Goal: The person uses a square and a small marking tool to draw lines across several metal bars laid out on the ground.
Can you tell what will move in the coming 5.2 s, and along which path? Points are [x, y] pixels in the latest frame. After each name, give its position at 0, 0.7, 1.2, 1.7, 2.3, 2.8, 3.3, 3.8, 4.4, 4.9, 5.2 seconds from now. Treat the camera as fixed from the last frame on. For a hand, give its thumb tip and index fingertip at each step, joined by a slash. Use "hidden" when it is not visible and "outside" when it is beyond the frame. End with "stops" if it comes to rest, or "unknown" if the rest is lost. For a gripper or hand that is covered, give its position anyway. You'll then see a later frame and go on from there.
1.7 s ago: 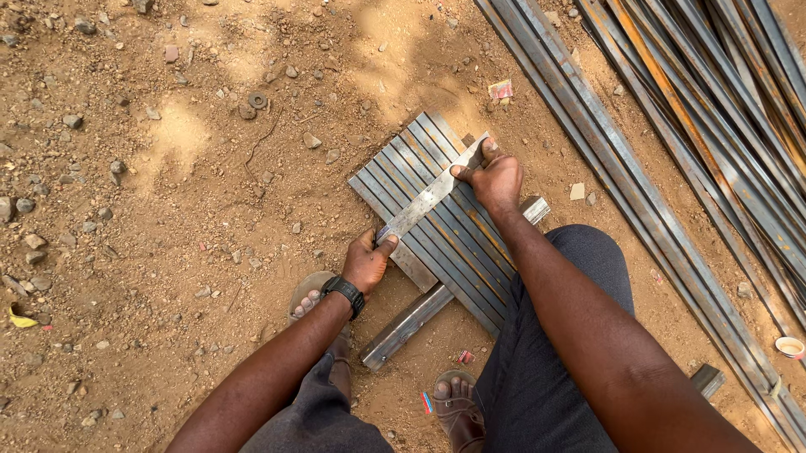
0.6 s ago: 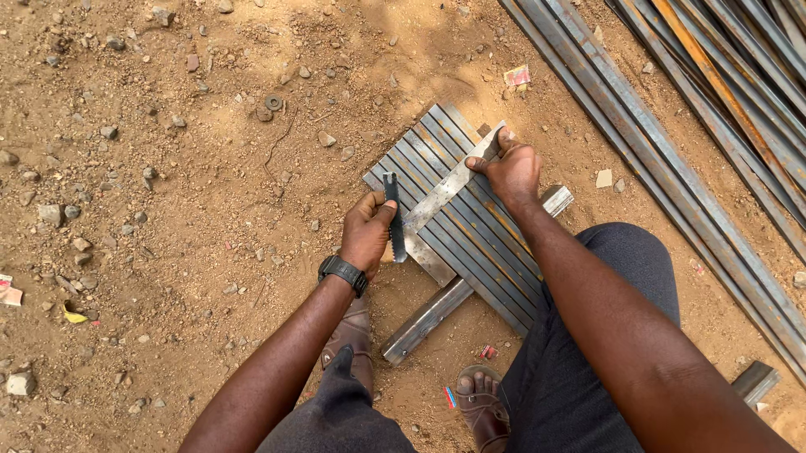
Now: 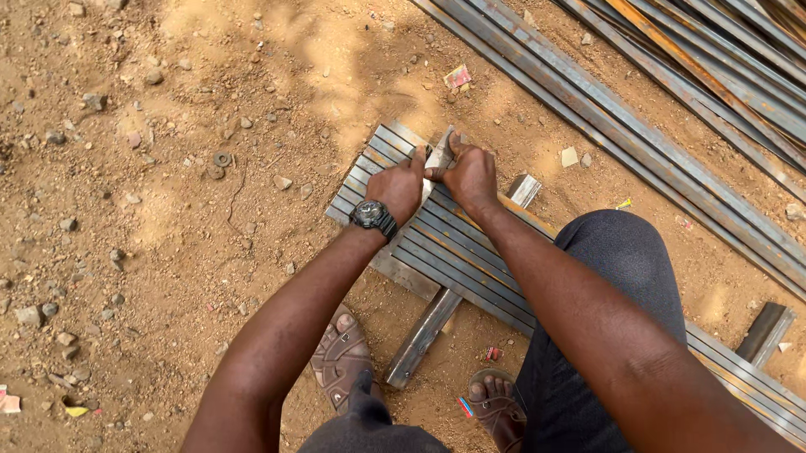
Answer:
steel L-shaped try square: [428, 186] [409, 211] [399, 218] [425, 205] [428, 198] [400, 218] [422, 199] [434, 181] [401, 224] [411, 200] [421, 193]
left hand: [417, 169]/[415, 154] [386, 211]/[396, 182] [326, 280]/[343, 256] [422, 187]/[428, 161] [413, 190]/[420, 166] [350, 271]/[355, 246] [413, 185]/[418, 161] [415, 192]/[417, 171] [335, 297]/[325, 290] [391, 188]/[395, 175] [406, 180]/[414, 160]

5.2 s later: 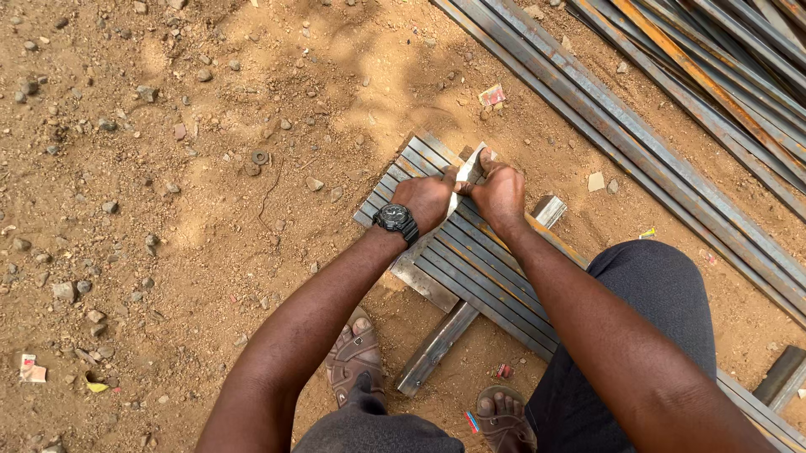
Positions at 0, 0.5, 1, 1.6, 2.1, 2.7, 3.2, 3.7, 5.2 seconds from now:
steel L-shaped try square: [452, 201] [431, 222] [416, 237] [407, 250] [207, 225] [284, 160] stops
small dark marking blade: hidden hidden [322, 254] [370, 298] [235, 310] hidden hidden hidden [329, 175]
left hand: [440, 189]/[448, 169] [410, 230]/[413, 209] [318, 268]/[319, 250] [384, 277]/[372, 275] [201, 283]/[207, 287] [241, 238]/[230, 226] [331, 214]/[330, 202] [410, 214]/[413, 202] [343, 187]/[328, 168]
right hand: [453, 189]/[487, 166] [450, 190]/[487, 154] [445, 191]/[479, 160] [429, 201]/[459, 149] [587, 65]/[593, 58] [506, 354]/[536, 324] [547, 326]/[566, 320] [560, 334]/[573, 337] [724, 265]/[730, 243]

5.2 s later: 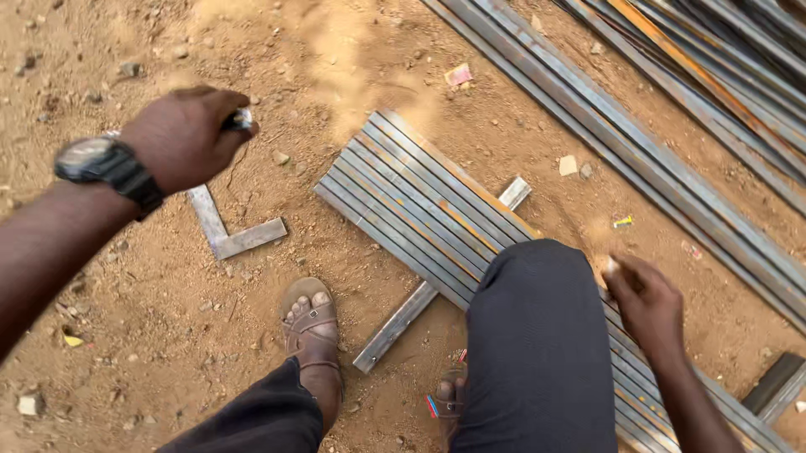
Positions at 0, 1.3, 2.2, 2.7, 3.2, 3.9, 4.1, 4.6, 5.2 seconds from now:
small dark marking blade: [237, 120] [240, 209] [246, 207] [251, 201] [247, 198] stops
small white chalk piece: [611, 266] [393, 58] [406, 66] [419, 78] [423, 97] [432, 55] [428, 63] [420, 78] [420, 102]
left hand: [249, 134]/[239, 115] [250, 202]/[241, 197] [257, 203]/[247, 199] [259, 199]/[247, 194] [256, 194]/[245, 188] [255, 196]/[244, 192] [254, 194]/[241, 189] [252, 199]/[240, 191] [253, 200]/[240, 193]
right hand: [611, 280]/[618, 262] [408, 69]/[400, 65] [422, 79]/[411, 72] [429, 80]/[420, 77] [431, 100]/[423, 94] [441, 58]/[435, 54] [443, 62]/[435, 60] [429, 81]/[424, 76] [427, 104]/[420, 101]

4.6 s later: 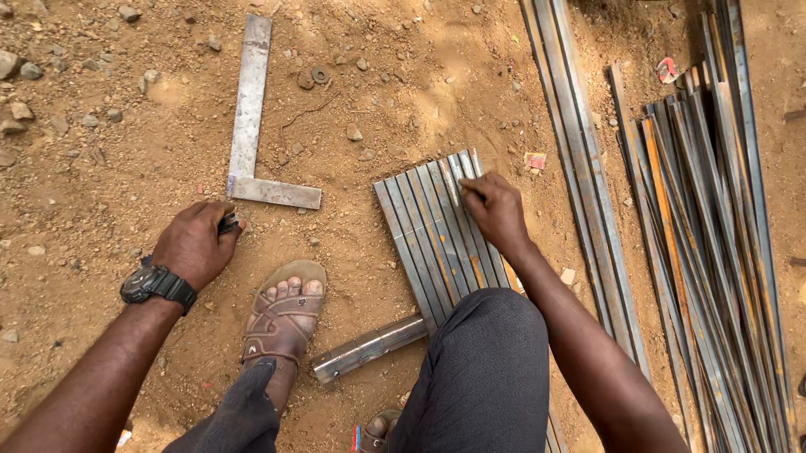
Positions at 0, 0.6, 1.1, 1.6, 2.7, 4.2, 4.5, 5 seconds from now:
small dark marking blade: [227, 223] [226, 222] [220, 224] [219, 223] [223, 222] [197, 220] [195, 229] [189, 229]
small white chalk piece: [460, 184] [450, 205] [447, 202] [445, 196] [414, 161] [404, 207] [370, 164] [370, 181]
left hand: [238, 226]/[226, 209] [238, 228]/[226, 211] [234, 229]/[223, 212] [230, 228]/[222, 211] [235, 228]/[221, 207] [207, 228]/[193, 213] [206, 231]/[194, 215] [200, 236]/[187, 217]
right hand: [467, 190]/[463, 184] [455, 210]/[451, 204] [456, 216]/[452, 206] [453, 207]/[446, 197] [425, 171]/[418, 167] [410, 207]/[401, 200] [384, 168]/[374, 163] [380, 186]/[372, 180]

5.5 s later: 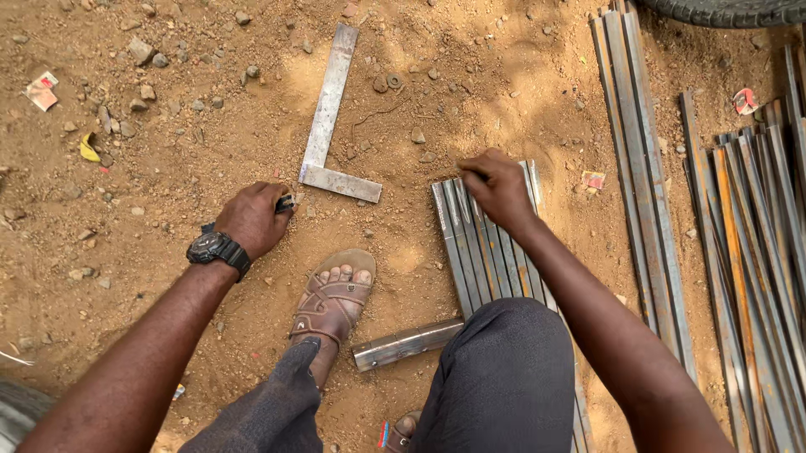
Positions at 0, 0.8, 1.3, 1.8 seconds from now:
steel L-shaped try square: [324, 126] [323, 122] [309, 111] [283, 71]
small dark marking blade: [283, 203] [309, 179] [311, 189] hidden
left hand: [290, 211]/[284, 194] [313, 191]/[314, 174] [305, 197]/[323, 180] [257, 33]/[270, 23]
right hand: [466, 169]/[460, 168] [555, 387]/[560, 371] [532, 411]/[542, 391] [435, 389]/[455, 380]

